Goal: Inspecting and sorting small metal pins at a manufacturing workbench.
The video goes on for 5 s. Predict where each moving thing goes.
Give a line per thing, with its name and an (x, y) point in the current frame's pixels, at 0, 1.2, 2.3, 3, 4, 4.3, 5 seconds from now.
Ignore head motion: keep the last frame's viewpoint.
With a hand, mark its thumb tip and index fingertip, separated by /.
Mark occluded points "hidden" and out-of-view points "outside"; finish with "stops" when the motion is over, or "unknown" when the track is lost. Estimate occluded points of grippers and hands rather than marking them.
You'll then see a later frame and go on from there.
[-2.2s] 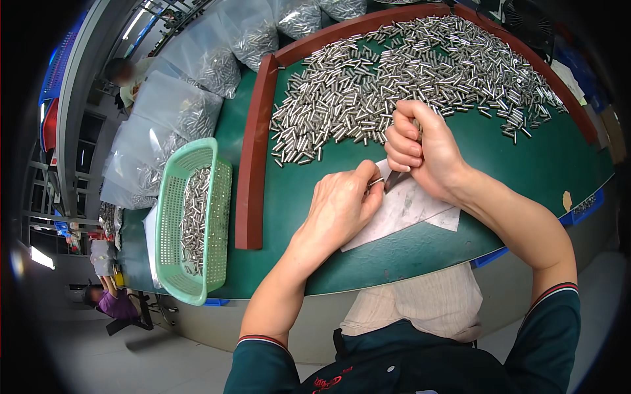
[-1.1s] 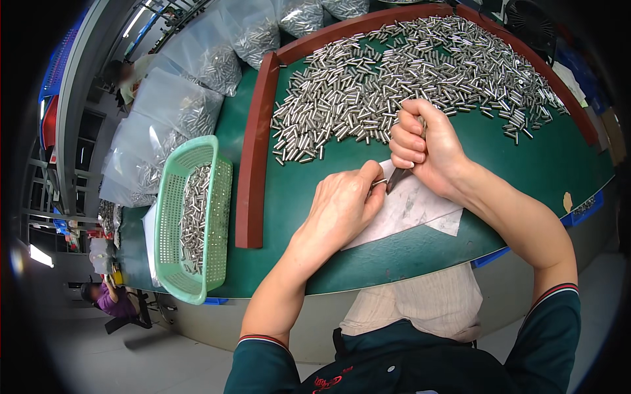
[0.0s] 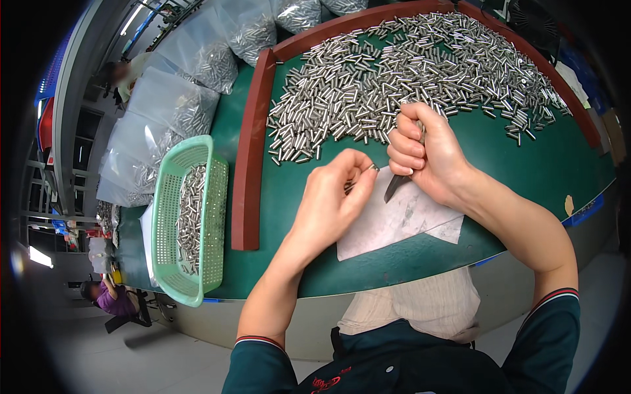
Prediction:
handful of small metal pins: (353, 182) (354, 167) (355, 167) (345, 174) (324, 173) hidden hidden
left hand: (369, 174)/(363, 173) (364, 164)/(372, 163) (353, 149)/(371, 156) (335, 146)/(367, 156) (350, 157)/(337, 172) (344, 179)/(314, 183) (322, 183)/(305, 184)
right hand: (402, 112)/(419, 136) (396, 113)/(416, 151) stops

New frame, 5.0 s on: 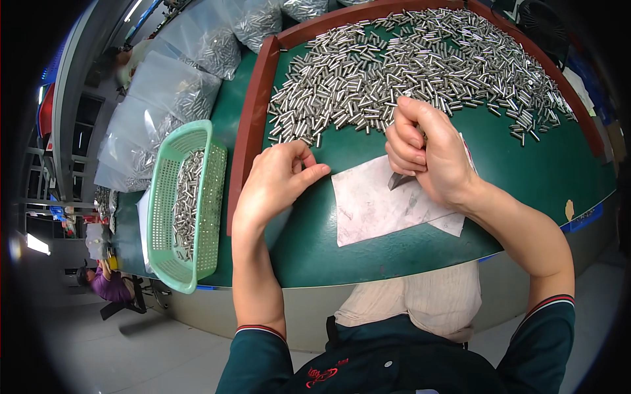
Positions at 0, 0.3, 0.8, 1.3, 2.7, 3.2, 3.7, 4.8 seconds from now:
left hand: (320, 172)/(303, 172) (322, 144)/(309, 145) (327, 139)/(312, 143) (339, 139)/(341, 133) (346, 134)/(366, 143) (293, 118)/(293, 139) (321, 141)/(314, 143) (290, 142)/(277, 138)

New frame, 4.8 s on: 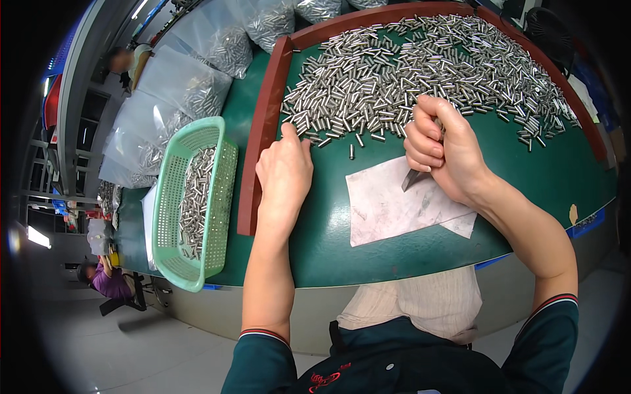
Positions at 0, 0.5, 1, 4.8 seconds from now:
left hand: (302, 142)/(290, 138) (306, 146)/(294, 144) (355, 154)/(349, 150) (363, 159)/(353, 150)

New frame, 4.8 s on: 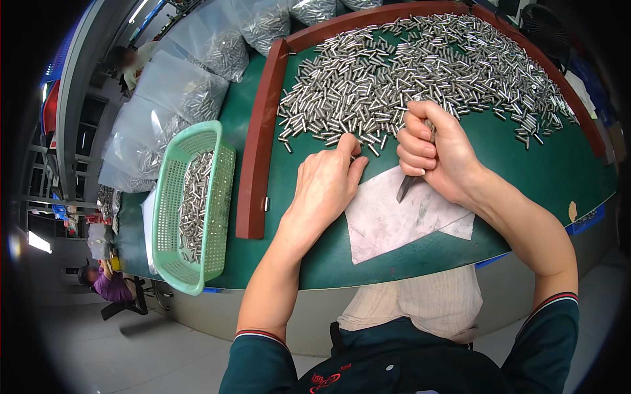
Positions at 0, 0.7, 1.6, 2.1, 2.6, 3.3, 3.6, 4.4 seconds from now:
small metal blade tool: (405, 186) (401, 220) (408, 193) (409, 193) (409, 193) (410, 201) (408, 200) hidden
stained white paper sheet: (403, 209) (402, 238) (408, 217) (410, 212) stops
left hand: (360, 160)/(351, 151) (360, 158)/(350, 151) (332, 128)/(359, 143) (347, 155)/(363, 132) (339, 135)/(349, 123) (254, 151)/(270, 149) (148, 218)/(157, 212) (372, 137)/(367, 131)
right hand: (410, 108)/(429, 135) (386, 139)/(415, 168) (400, 114)/(425, 142) unknown

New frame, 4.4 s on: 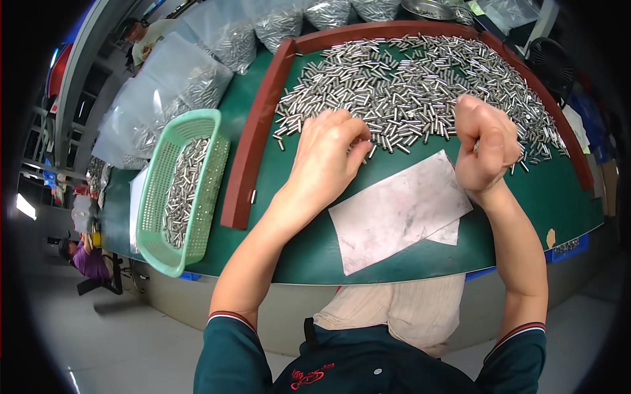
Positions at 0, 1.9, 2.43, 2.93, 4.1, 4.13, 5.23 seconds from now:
small silver metal pins: hidden (383, 185) (382, 187) (382, 187) (387, 175) (387, 172) (375, 164)
left hand: (361, 146)/(358, 140) (374, 187)/(369, 184) (372, 188)/(367, 185) (372, 188)/(369, 186) (381, 179)/(374, 177) (381, 176)/(377, 174) (370, 151)/(385, 156)
right hand: (480, 125)/(470, 142) (442, 111)/(439, 154) unknown

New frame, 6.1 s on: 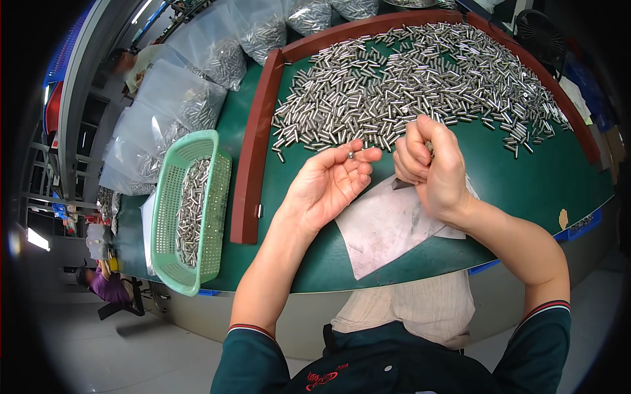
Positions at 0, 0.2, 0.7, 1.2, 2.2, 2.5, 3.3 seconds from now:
small silver metal pins: (352, 155) (354, 153) (318, 152) hidden hidden (359, 158) (366, 154)
left hand: (344, 147)/(356, 144) (342, 145)/(356, 147) (303, 125)/(315, 136) (347, 155)/(320, 167) (339, 169)/(333, 170) (355, 164)/(352, 158) (366, 159)/(365, 151)

